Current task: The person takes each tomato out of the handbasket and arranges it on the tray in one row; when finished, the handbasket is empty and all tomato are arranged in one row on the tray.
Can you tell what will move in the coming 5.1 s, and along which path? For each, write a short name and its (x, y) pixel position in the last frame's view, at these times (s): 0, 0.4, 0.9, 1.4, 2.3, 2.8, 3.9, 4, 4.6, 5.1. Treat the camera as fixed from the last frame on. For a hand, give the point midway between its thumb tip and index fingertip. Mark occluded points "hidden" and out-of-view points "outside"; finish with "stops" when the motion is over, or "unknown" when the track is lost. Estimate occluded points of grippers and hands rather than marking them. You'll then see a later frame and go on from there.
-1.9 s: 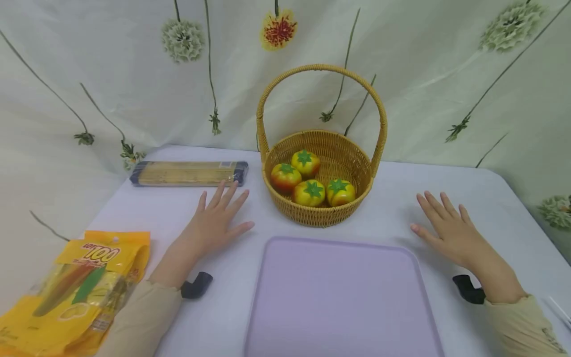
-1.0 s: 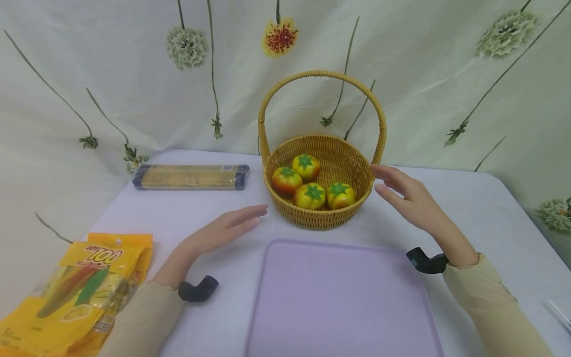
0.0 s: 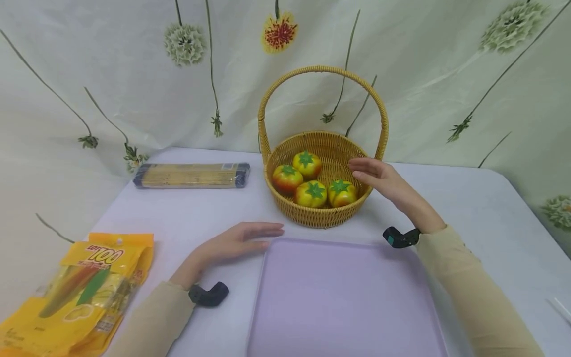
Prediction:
yellow-red tomato: (342, 194) (342, 194) (342, 194) (342, 194) (342, 194) (340, 193) (340, 188) (342, 187) (352, 180) (334, 208)
right hand: (340, 168) (336, 173) (331, 180) (328, 185) (325, 187) (320, 190) (319, 184) (322, 182) (332, 174) (316, 205)

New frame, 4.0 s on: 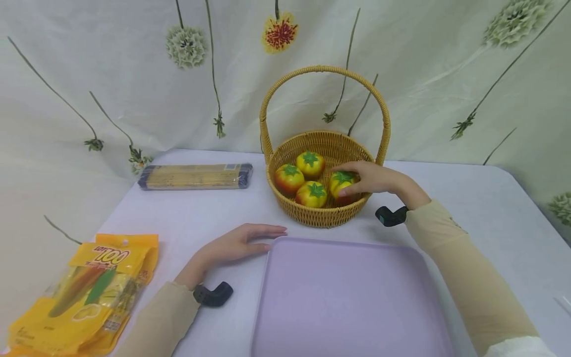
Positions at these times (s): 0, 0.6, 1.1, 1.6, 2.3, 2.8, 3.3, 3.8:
yellow-red tomato: (344, 186) (354, 179) (336, 207) (306, 244) (293, 254) (290, 256) stops
right hand: (324, 181) (334, 173) (318, 205) (288, 240) (273, 250) stops

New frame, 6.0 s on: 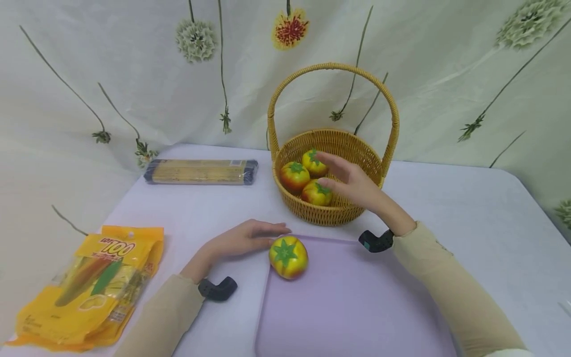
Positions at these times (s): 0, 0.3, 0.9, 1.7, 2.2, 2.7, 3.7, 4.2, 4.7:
right hand: (307, 168) (311, 168) (308, 175) (304, 182) (303, 185) (303, 188) (302, 192) stops

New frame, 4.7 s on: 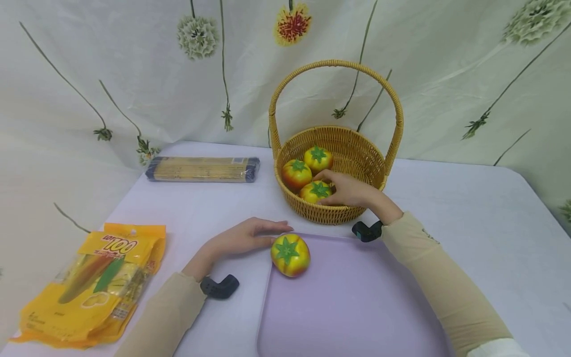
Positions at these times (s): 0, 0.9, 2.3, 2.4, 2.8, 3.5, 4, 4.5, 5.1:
yellow-red tomato: (316, 193) (316, 192) (326, 175) (329, 176) (334, 185) (330, 227) (326, 246) (332, 252) (331, 256)
right hand: (304, 192) (302, 191) (314, 172) (317, 171) (324, 180) (320, 222) (316, 240) (319, 246) (317, 248)

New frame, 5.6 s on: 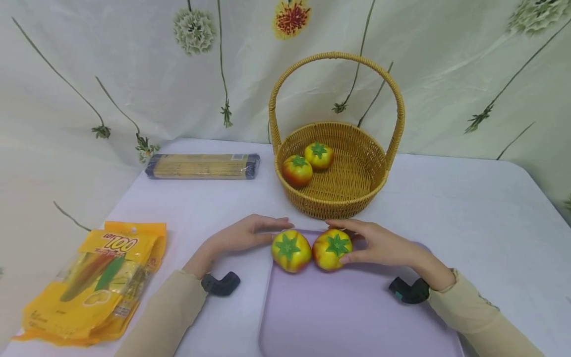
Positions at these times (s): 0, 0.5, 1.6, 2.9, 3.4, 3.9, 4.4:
right hand: (321, 240) (330, 236) (306, 166) (290, 159) (287, 156) (286, 152) (281, 158)

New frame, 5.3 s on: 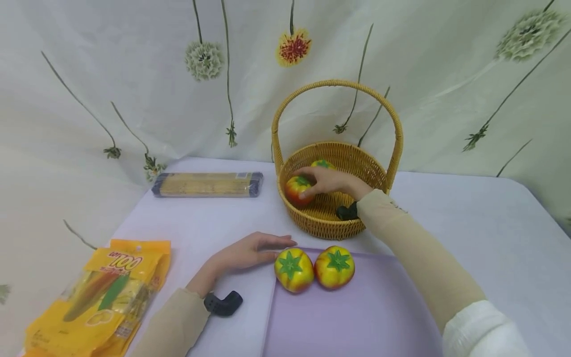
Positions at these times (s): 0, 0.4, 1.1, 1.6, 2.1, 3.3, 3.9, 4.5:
yellow-red tomato: (300, 190) (300, 191) (300, 190) (304, 183) (313, 189) (383, 255) (379, 268) (378, 271)
right hand: (284, 185) (283, 187) (283, 186) (288, 180) (296, 186) (365, 249) (359, 264) (360, 264)

